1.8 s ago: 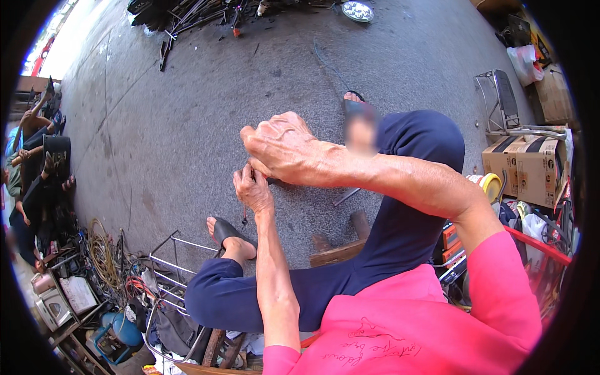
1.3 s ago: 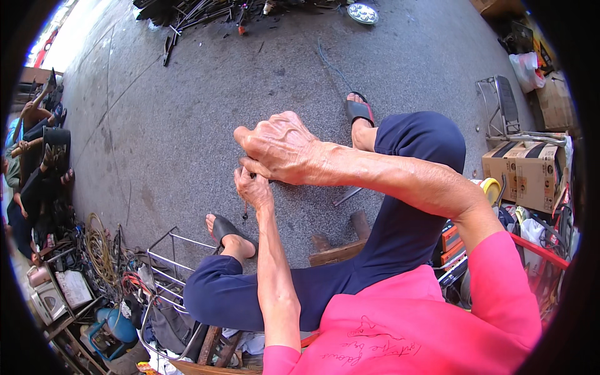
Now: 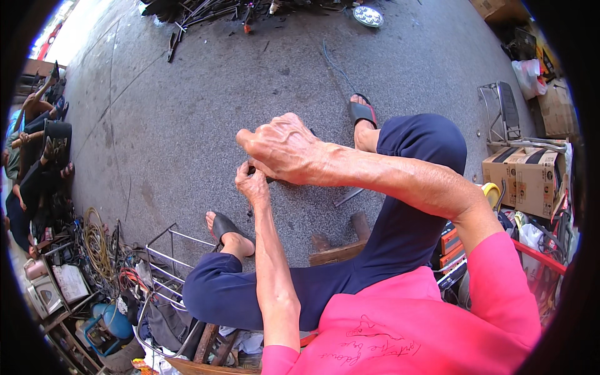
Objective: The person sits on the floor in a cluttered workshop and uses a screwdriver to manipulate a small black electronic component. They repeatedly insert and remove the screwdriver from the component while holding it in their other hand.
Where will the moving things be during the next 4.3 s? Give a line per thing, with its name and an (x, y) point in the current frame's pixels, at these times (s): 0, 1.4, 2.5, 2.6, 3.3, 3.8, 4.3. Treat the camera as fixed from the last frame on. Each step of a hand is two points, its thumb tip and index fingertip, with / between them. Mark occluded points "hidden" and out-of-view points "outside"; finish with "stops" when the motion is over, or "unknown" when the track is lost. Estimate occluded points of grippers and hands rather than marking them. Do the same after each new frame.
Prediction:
red and black handled screwdriver: hidden hidden (265, 143) (263, 142) (279, 153) (282, 162) (283, 162)
short red wire with black connector: (249, 207) hidden hidden hidden (275, 218) (282, 218) (282, 220)
left hand: (259, 164)/(255, 160) (260, 163)/(257, 159) (253, 165)/(249, 160) (250, 167)/(246, 162) (261, 176)/(255, 168) (269, 182)/(265, 174) (271, 182)/(266, 174)
right hand: (256, 156)/(260, 143) (252, 160)/(253, 142) (267, 150)/(270, 143) (264, 151)/(267, 145) (272, 161)/(273, 157) (269, 174)/(267, 171) (274, 177)/(272, 173)

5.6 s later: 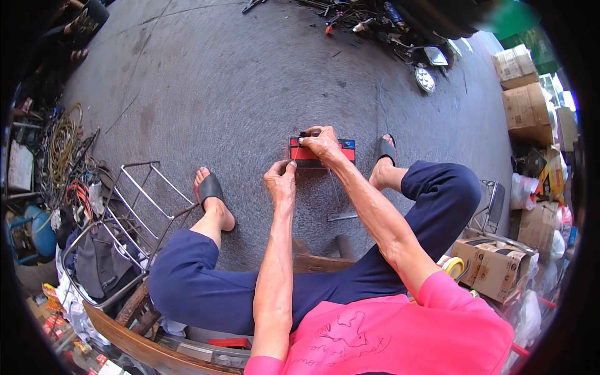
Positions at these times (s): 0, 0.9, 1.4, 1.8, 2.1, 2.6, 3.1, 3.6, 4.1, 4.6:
short red wire with black connector: hidden (299, 156) (298, 159) (281, 207) stops
left hand: (292, 163)/(292, 161) (297, 159)/(295, 159) (296, 162)/(294, 161) (299, 154)/(294, 146) (301, 147)/(294, 144) (299, 148)/(294, 145) (297, 148)/(292, 144) (298, 147)/(292, 147) (296, 148)/(291, 152) (296, 146)/(291, 153)

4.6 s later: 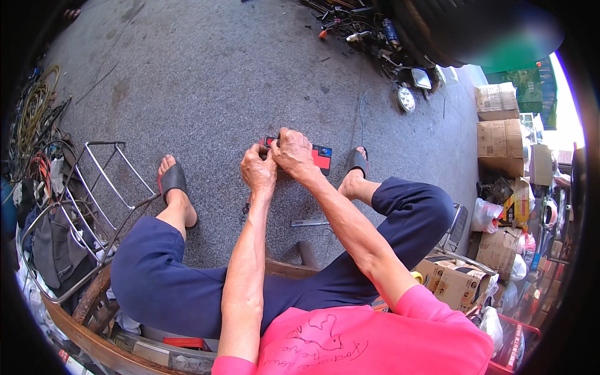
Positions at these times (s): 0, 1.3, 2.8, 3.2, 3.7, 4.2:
red and black handled screwdriver: hidden (342, 141) (332, 135) (329, 137) (322, 113) (314, 124)
left hand: (272, 146)/(265, 152) (270, 153)/(264, 153) (270, 156)/(275, 146) stops
right hand: (274, 142)/(283, 140) (380, 119)/(364, 125) (360, 110)/(348, 120) (351, 114)/(344, 123) (348, 67)/(341, 86) (310, 126)/(323, 113)

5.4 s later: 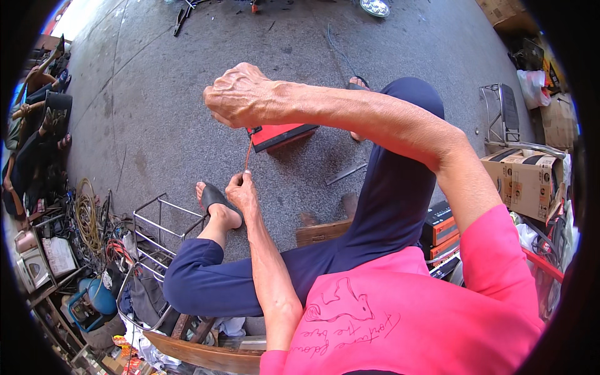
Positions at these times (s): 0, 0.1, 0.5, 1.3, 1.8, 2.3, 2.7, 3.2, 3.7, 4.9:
short red wire with black connector: (247, 157) (248, 158) (250, 158) (254, 164) (259, 162) (252, 164) (249, 164) stops
left hand: (246, 171)/(244, 174) (247, 173)/(243, 177) (250, 173)/(250, 178) (259, 184)/(257, 182) (265, 182)/(262, 184) (256, 184)/(252, 182) (250, 190)/(250, 187) (245, 189)/(242, 187) stops
right hand: (225, 107)/(225, 97) (226, 108)/(227, 97) (224, 107)/(224, 93) (230, 107)/(230, 93) (239, 113)/(236, 97) (241, 115)/(235, 94) (237, 108)/(230, 91) stops

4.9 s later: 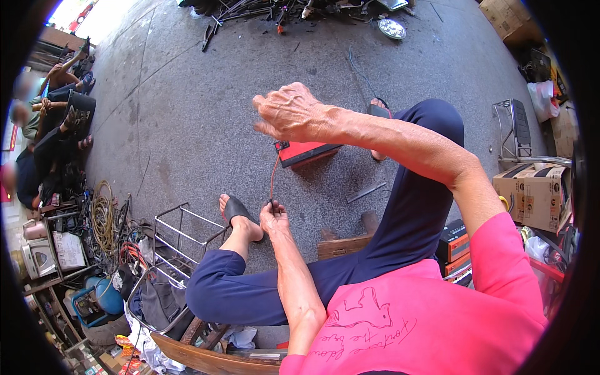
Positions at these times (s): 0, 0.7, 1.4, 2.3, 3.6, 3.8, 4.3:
red and black handled screwdriver: hidden hidden hidden (279, 130) (292, 60) (376, 50) hidden
left hand: (268, 204)/(265, 201) (273, 203)/(270, 200) (274, 201)/(271, 198) (280, 198)/(276, 196) (275, 209)/(274, 207) (257, 209)/(256, 208) (296, 95)/(295, 95)
right hand: (268, 124)/(267, 106) (272, 129)/(272, 115) (279, 125)/(270, 112) (280, 125)/(269, 113) (302, 63)/(305, 48) (387, 63)/(389, 52) (429, 118)/(424, 109)

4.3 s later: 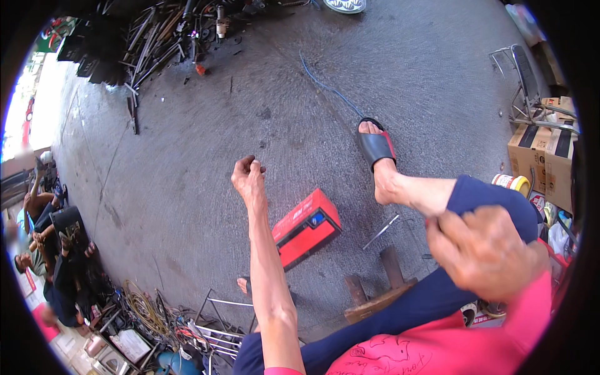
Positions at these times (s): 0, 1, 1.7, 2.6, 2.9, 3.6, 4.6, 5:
red and black handled screwdriver: hidden hidden hidden hidden (317, 279) (328, 265) (341, 265) (346, 257)
chrome tubular metal rack: (216, 337) (216, 337) (216, 337) (216, 337) (216, 337) (233, 340) (227, 326) (225, 327)
left hand: (255, 162)/(254, 158) (208, 238)/(204, 232) (338, 282)/(334, 276) outside outside outside (243, 363)/(243, 360) (244, 366)/(246, 364)
right hand: (453, 252)/(448, 236) (416, 303)/(417, 293) (339, 303)/(328, 304) (314, 288)/(307, 283) (328, 283)/(328, 272) (339, 264)/(335, 253) (345, 265)/(337, 254) (348, 256)/(343, 244)

